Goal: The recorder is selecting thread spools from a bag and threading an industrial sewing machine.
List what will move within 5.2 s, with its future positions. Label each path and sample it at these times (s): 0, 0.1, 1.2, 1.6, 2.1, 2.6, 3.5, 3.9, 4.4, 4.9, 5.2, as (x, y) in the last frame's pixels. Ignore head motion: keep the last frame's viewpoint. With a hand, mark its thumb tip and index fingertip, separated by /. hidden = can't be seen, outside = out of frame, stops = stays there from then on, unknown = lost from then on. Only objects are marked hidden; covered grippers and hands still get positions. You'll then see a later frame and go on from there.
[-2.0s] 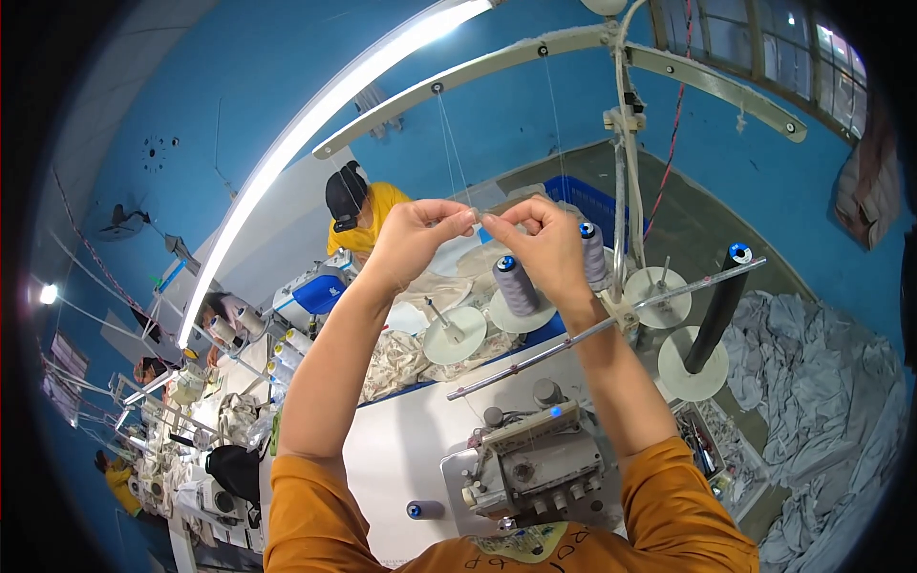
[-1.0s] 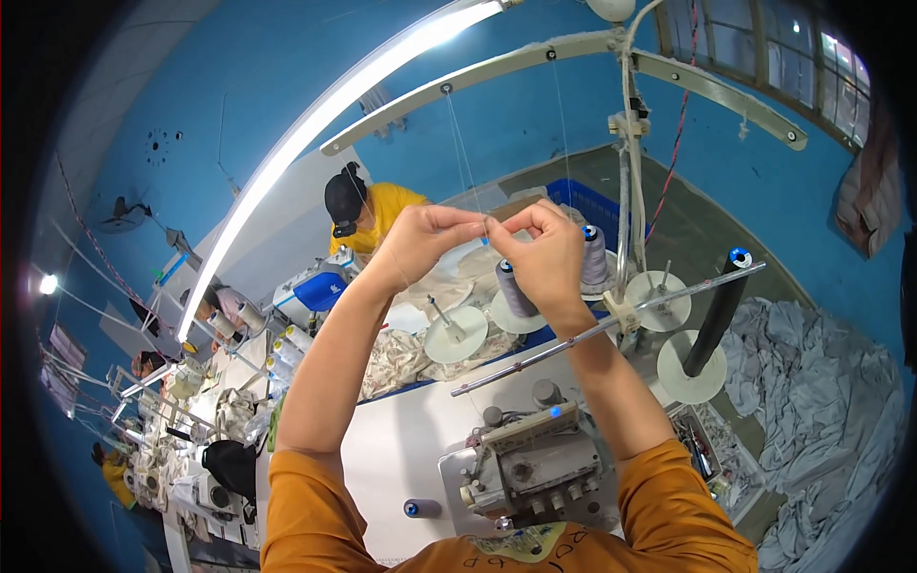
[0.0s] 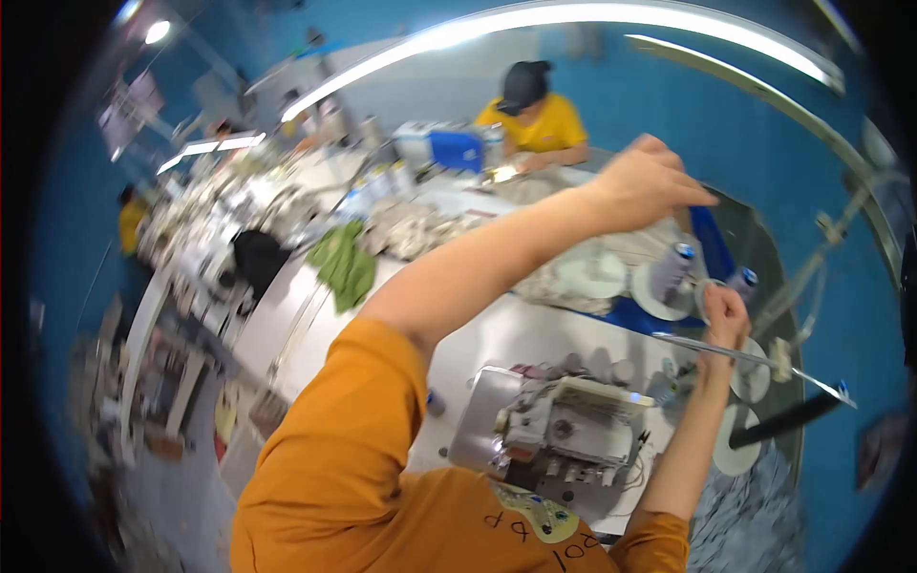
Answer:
grey-purple thread spool: (434, 403) (434, 403) (395, 382) (381, 366) (406, 381) (433, 380) (572, 507) (729, 378) (678, 309) (599, 228) (592, 249)
left hand: (669, 209)/(697, 201) (632, 235)/(669, 210) (407, 380)/(410, 376) (375, 342)/(416, 343) (396, 358)/(440, 361) (419, 354)/(462, 365) (503, 496)/(529, 449) (509, 412)/(526, 386) (501, 381)/(516, 358) (502, 341)/(514, 321) (540, 282)/(549, 254)
right hand: (708, 287)/(708, 297) (693, 297)/(695, 307) (690, 455)/(703, 450) (505, 467)/(506, 460) (425, 436)/(438, 433) (487, 440)/(481, 447) (569, 524)/(617, 499) (763, 393)/(737, 402) (708, 306)/(700, 315) (590, 218)/(619, 214) (591, 228)/(613, 209)

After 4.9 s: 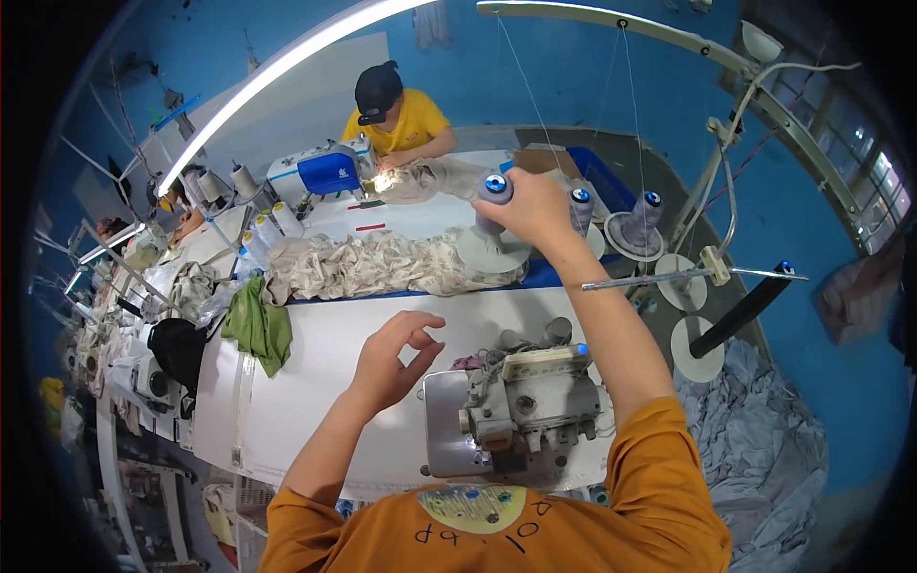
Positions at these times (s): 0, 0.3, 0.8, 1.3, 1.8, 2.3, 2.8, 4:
grey-purple thread spool: (493, 205) (493, 229) stops
left hand: (436, 348)/(440, 325) (452, 277)/(451, 247) (494, 223)/(483, 180) (498, 237)/(492, 199) (510, 249)/(512, 237) (493, 256)/(494, 252) (501, 259)/(505, 253) (505, 269)/(510, 263)
right hand: (481, 198)/(509, 185) (486, 207)/(502, 181) (498, 229)/(495, 205) (506, 237)/(512, 194) (519, 227)/(515, 194) (642, 216)/(656, 212) (638, 220)/(651, 199) (644, 219)/(651, 200)

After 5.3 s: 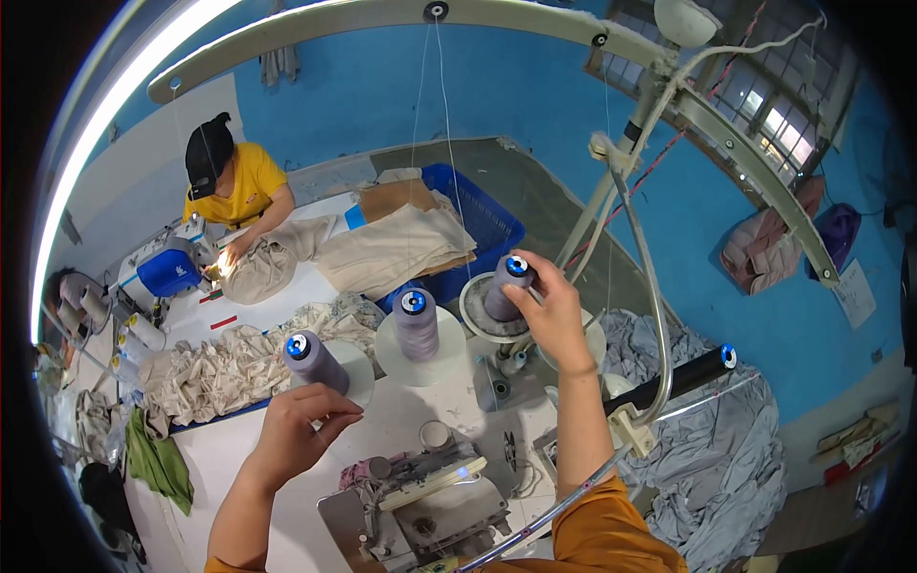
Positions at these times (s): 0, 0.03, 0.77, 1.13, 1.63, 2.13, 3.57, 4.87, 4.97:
right hand: (508, 286)/(518, 254) (508, 286)/(518, 254) (504, 287)/(512, 255) (507, 289)/(513, 256) (508, 286)/(514, 252) (509, 282)/(512, 249) (516, 281)/(521, 257) (502, 267)/(518, 256) (502, 268)/(518, 257)

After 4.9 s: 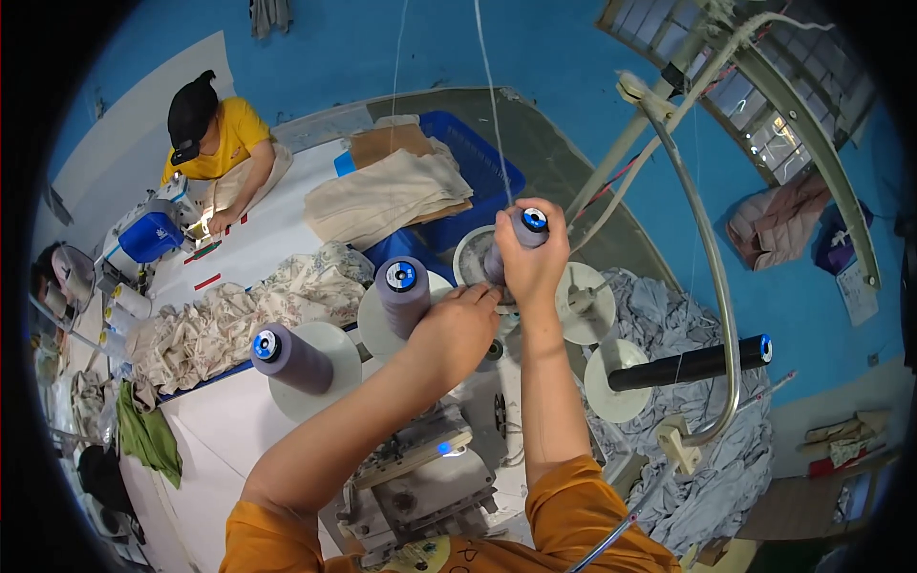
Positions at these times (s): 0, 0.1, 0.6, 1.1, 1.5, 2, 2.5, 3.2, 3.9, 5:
grey-purple thread spool: (517, 242) (518, 244) (511, 243) (514, 243) (514, 244) (515, 246) (513, 244) (508, 246) (515, 264) (515, 264)
left hand: (488, 323)/(491, 301) (487, 323)/(490, 302) (490, 322)/(494, 296) (492, 323)/(496, 295) (491, 322)/(496, 295) (491, 324)/(497, 296) (489, 323)/(496, 296) (486, 330)/(491, 299) (394, 436)/(397, 433) (289, 442)/(290, 434)
right hand: (501, 216)/(521, 205) (501, 217)/(521, 206) (491, 221)/(512, 209) (493, 222)/(512, 208) (494, 226)/(511, 209) (497, 228)/(510, 212) (490, 230)/(505, 211) (489, 228)/(504, 209) (547, 319)/(568, 297) (326, 423)/(305, 360)

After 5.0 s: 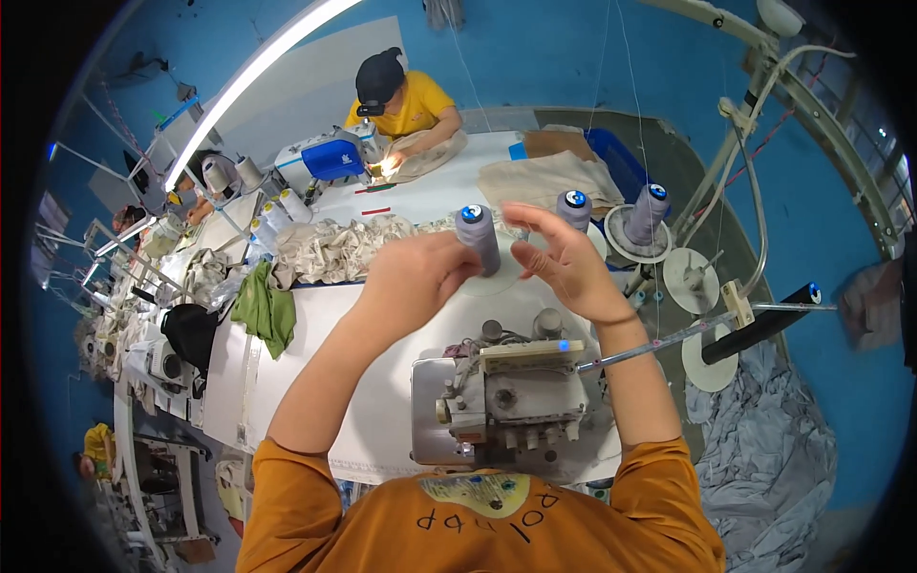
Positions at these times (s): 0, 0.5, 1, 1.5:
left hand: (467, 271)/(471, 264) (451, 261)/(449, 253) (420, 201)/(418, 196) (457, 124)/(471, 104)
right hand: (510, 251)/(505, 219) (476, 268)/(477, 268) (484, 234)/(482, 224) (465, 142)/(461, 141)

